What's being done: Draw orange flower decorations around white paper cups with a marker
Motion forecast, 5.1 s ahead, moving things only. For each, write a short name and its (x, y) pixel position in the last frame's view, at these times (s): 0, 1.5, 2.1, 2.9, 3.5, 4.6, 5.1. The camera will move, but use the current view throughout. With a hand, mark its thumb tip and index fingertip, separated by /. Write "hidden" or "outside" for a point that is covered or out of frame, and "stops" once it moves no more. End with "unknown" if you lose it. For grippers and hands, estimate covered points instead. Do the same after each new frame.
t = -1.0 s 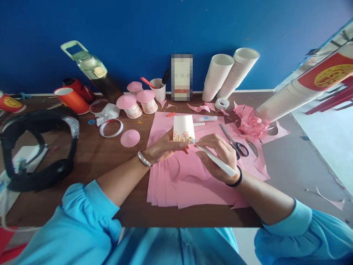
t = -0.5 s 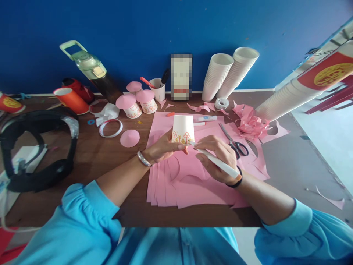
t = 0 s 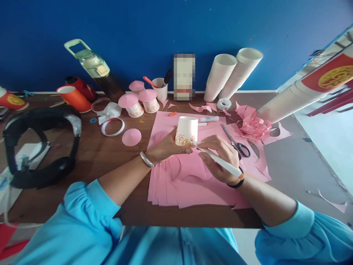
white marker with orange tip: (217, 159) (217, 157) (219, 160) (220, 159) (218, 159) (208, 162) (212, 159)
right hand: (200, 152)/(197, 149) (201, 149)/(196, 148) (200, 150)/(197, 150) (200, 150)/(197, 149) (200, 151)/(197, 149) (192, 154)/(189, 151) (196, 150)/(192, 148)

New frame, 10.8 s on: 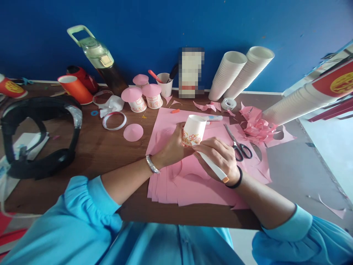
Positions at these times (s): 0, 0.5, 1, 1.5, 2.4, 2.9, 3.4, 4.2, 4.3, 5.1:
white paper cup with flower drawings: (194, 130) (194, 130) (190, 124) (190, 125) (191, 124) (188, 124) stops
white marker with orange tip: (211, 163) (213, 165) (223, 153) (217, 147) (219, 152) (217, 156) (220, 155) (217, 158) stops
left hand: (204, 148)/(191, 129) (205, 150)/(192, 127) (197, 140)/(191, 123) (193, 138)/(195, 126) (197, 138)/(195, 125) (196, 139)/(197, 132) (194, 141)/(193, 128) (196, 143)/(196, 131) stops
right hand: (196, 152)/(193, 147) (198, 154)/(193, 150) (208, 145)/(205, 137) (207, 140)/(202, 133) (206, 145)/(199, 137) (203, 153)/(195, 140) (206, 147)/(204, 144) (202, 150)/(200, 147) stops

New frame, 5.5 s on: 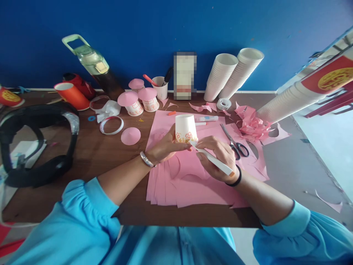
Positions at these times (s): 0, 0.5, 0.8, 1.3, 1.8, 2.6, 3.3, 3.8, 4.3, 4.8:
white marker with orange tip: (213, 159) (217, 151) (218, 142) (216, 147) (215, 156) (213, 156) (213, 158) (213, 158) (215, 155) (213, 153)
left hand: (193, 147)/(190, 128) (194, 147)/(188, 127) (193, 145)/(186, 124) (194, 146)/(186, 127) (191, 142)/(189, 131) (192, 144)/(190, 133) (193, 144)/(191, 130) (194, 145)/(190, 128) (188, 139)/(188, 126) (193, 143)/(190, 130)
right hand: (198, 151)/(196, 150) (203, 145)/(199, 138) (207, 138)/(204, 130) (202, 143)/(198, 135) (201, 150)/(194, 144) (200, 149)/(195, 145) (200, 150)/(194, 145) (200, 150)/(194, 145) (202, 148)/(198, 141) (200, 148)/(196, 141)

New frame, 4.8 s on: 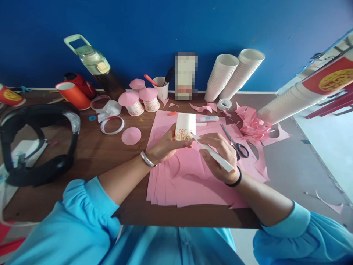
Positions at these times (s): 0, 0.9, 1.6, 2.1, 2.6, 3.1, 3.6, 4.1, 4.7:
left hand: (194, 143)/(190, 130) (190, 142)/(191, 131) (192, 142)/(190, 130) (193, 144)/(192, 133) (187, 140)/(190, 128) (193, 144)/(193, 133) (188, 138)/(191, 130) (184, 135)/(187, 128) (180, 132)/(189, 126)

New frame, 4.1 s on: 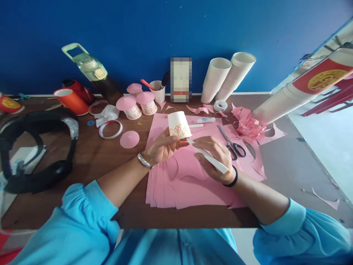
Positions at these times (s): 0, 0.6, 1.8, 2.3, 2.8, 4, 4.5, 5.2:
white paper cup with flower drawings: (179, 125) (178, 125) (182, 135) (182, 136) (182, 136) (184, 136) stops
white marker with orange tip: (209, 158) (210, 157) (214, 153) (216, 154) (217, 151) (212, 153) (209, 157) (211, 152)
left hand: (180, 137)/(184, 130) (177, 134)/(185, 128) (193, 144)/(190, 140) unknown
right hand: (196, 153)/(192, 146) (196, 154)/(192, 145) (201, 150)/(197, 141) (202, 150)/(201, 142) (204, 146)/(202, 140) (197, 145)/(196, 144) (194, 146)/(191, 145) (198, 144)/(194, 142)

